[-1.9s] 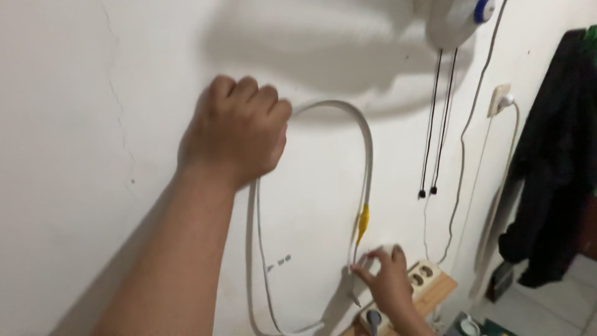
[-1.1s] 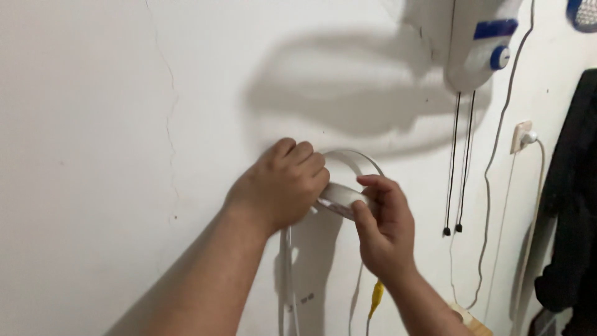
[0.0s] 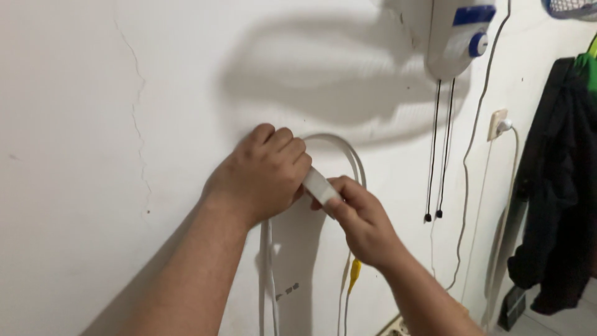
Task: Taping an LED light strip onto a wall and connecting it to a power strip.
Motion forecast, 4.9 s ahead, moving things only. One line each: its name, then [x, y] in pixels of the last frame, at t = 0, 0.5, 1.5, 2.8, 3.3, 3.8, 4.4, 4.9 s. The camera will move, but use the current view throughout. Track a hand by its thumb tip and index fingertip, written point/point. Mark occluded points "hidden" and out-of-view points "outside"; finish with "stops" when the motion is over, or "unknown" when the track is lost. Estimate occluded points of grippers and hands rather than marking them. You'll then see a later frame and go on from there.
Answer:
roll of clear tape: [320, 189] [330, 198] [321, 195] [322, 189] [327, 194] [326, 199] [323, 191] [320, 188]
left hand: [300, 178]/[289, 172] [306, 184]/[295, 181] [293, 178]/[290, 176] [296, 170]/[289, 174] [296, 166]/[289, 177] [303, 185]/[285, 181] [299, 177]/[286, 178] [298, 178]/[284, 178]
right hand: [332, 201]/[324, 202] [355, 216]/[336, 212] [342, 218]/[329, 210] [332, 194]/[315, 205] [340, 216]/[319, 204] [335, 193]/[317, 195] [327, 173]/[326, 195] [328, 182]/[335, 198]

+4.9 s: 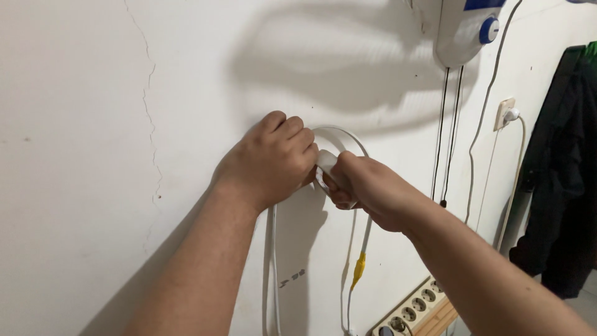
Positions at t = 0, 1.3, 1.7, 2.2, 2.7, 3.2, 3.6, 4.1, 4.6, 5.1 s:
white LED light strip with cord: [328, 127] [326, 136] [325, 134] [293, 218] [325, 135] [323, 138] [325, 139] [286, 233] [323, 138] [285, 232]
left hand: [307, 163]/[292, 163] [315, 171]/[304, 171] [328, 168]/[324, 149] [331, 175]/[329, 157] [332, 172]/[329, 165] [332, 175]/[333, 156] [330, 176]/[324, 167] [330, 177]/[333, 166] [329, 174]/[329, 169] [321, 171]/[329, 155]
right hand: [339, 166]/[346, 182] [331, 177]/[329, 158] [329, 167]/[330, 126] [314, 160]/[327, 131] [320, 153]/[329, 129] [318, 153]/[328, 131] [314, 159]/[326, 132] [317, 157]/[327, 133] stops

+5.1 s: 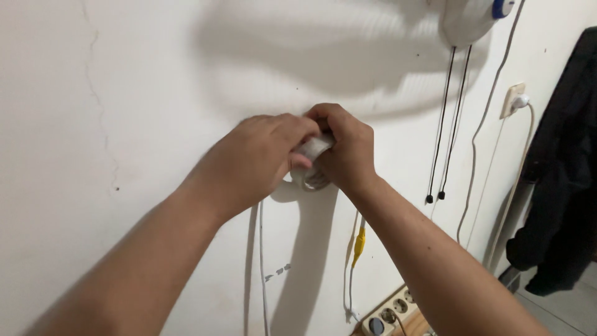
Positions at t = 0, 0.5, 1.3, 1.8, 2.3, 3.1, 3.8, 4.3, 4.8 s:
white LED light strip with cord: [261, 219] [260, 210] [301, 121] [301, 122] [294, 131] [400, 195] [411, 229] [408, 232] [404, 234]
roll of clear tape: [313, 165] [313, 163] [310, 160] [313, 159] [315, 161] [406, 270] [423, 313] stops
left hand: [300, 156]/[310, 138] [292, 149]/[308, 147] [277, 159]/[302, 133] [308, 168]/[288, 152] [332, 187]/[304, 178] [403, 254]/[425, 276] [414, 292]/[438, 315] [408, 300]/[425, 313] [412, 300]/[422, 316]
right hand: [304, 139]/[313, 116] [309, 140]/[312, 114] [306, 132]/[313, 113] [300, 135]/[313, 113] [303, 134]/[316, 117] [394, 229]/[392, 207] [408, 272]/[398, 250] [403, 287]/[396, 253] [397, 287]/[392, 253]

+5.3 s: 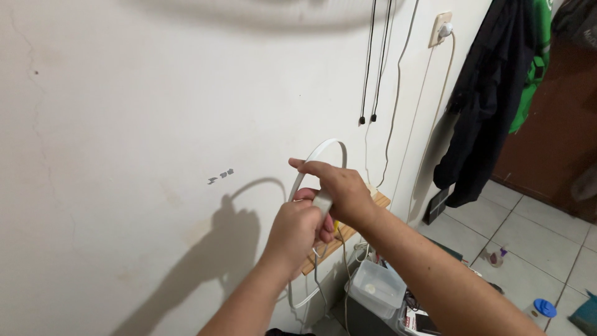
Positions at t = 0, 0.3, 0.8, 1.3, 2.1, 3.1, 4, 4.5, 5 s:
white LED light strip with cord: [314, 153] [313, 154] [314, 155] [317, 154] [320, 155] [305, 174] [312, 180] [312, 185] [317, 185]
roll of clear tape: [322, 211] [320, 212] [323, 210] [321, 211] [313, 207] [316, 210] [329, 212] [331, 218] [335, 216]
left hand: [315, 212]/[325, 214] [314, 203]/[316, 214] [320, 210]/[329, 225] [325, 199]/[332, 222] [295, 202]/[294, 202] [294, 204]/[291, 196] [309, 216]/[315, 198] [312, 209]/[310, 205] [302, 216]/[308, 210]
right hand: [309, 197]/[302, 167] [312, 201]/[302, 169] [305, 199]/[301, 167] [306, 198]/[302, 164] [306, 192]/[302, 155] [311, 197]/[307, 159] [320, 196]/[314, 172] [313, 205]/[310, 178] [325, 202]/[316, 179]

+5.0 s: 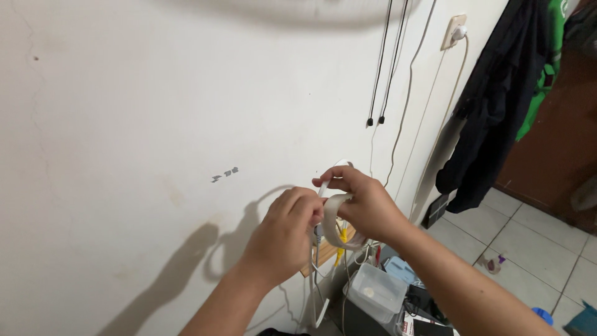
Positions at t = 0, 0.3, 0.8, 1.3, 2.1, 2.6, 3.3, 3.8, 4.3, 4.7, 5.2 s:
white LED light strip with cord: [324, 188] [325, 187] [324, 202] [382, 218] [440, 244] [407, 257] [378, 292] [382, 329] [441, 304] [445, 290] [443, 273]
roll of clear tape: [341, 221] [340, 222] [326, 232] [364, 256] [407, 279] [380, 266] [312, 308] [328, 318] [386, 295] [407, 288] [412, 272]
left hand: [309, 219]/[315, 214] [309, 209]/[300, 203] [324, 233]/[319, 227] [356, 237]/[361, 245] [403, 274]/[413, 274] [376, 268]/[384, 274] [310, 286]/[316, 301] [322, 313]/[332, 331] [377, 303]/[392, 309] [394, 289]/[414, 301] [401, 285]/[416, 294]
right hand: [332, 206]/[323, 182] [326, 205]/[324, 181] [328, 224]/[328, 193] [388, 244]/[377, 210] [445, 228]/[450, 218] [405, 259]/[404, 245] [342, 295]/[346, 275] [344, 332]/[350, 308] [400, 320]/[394, 312] [411, 317]/[409, 302] [412, 300]/[408, 282]

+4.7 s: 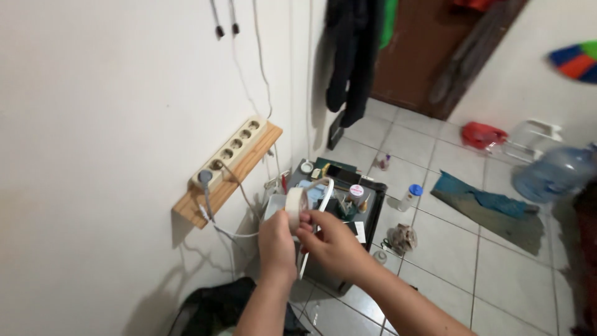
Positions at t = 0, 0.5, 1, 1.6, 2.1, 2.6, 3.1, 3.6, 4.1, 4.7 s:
white LED light strip with cord: [326, 198] [321, 183] [317, 180] [312, 171] [314, 171] [317, 170] [316, 166] [317, 171] [315, 167] [307, 157]
roll of clear tape: [296, 207] [296, 191] [294, 190] [290, 177] [289, 177] [292, 178] [284, 174] [288, 178] [283, 186] [307, 192]
left hand: [283, 212]/[304, 217] [289, 206]/[303, 209] [283, 199]/[296, 209] [283, 189]/[298, 194] [283, 189]/[295, 198] [286, 197]/[299, 198] [292, 192]/[305, 190] [282, 182]/[300, 195] [275, 179]/[260, 180] [299, 193]/[306, 206]
right hand: [300, 231]/[299, 219] [298, 216]/[294, 201] [290, 218]/[291, 201] [290, 200]/[293, 192] [289, 205]/[291, 192] [294, 203]/[292, 192] [299, 196]/[290, 188] [290, 217]/[292, 189] [306, 197]/[299, 196] [318, 175]/[310, 185]

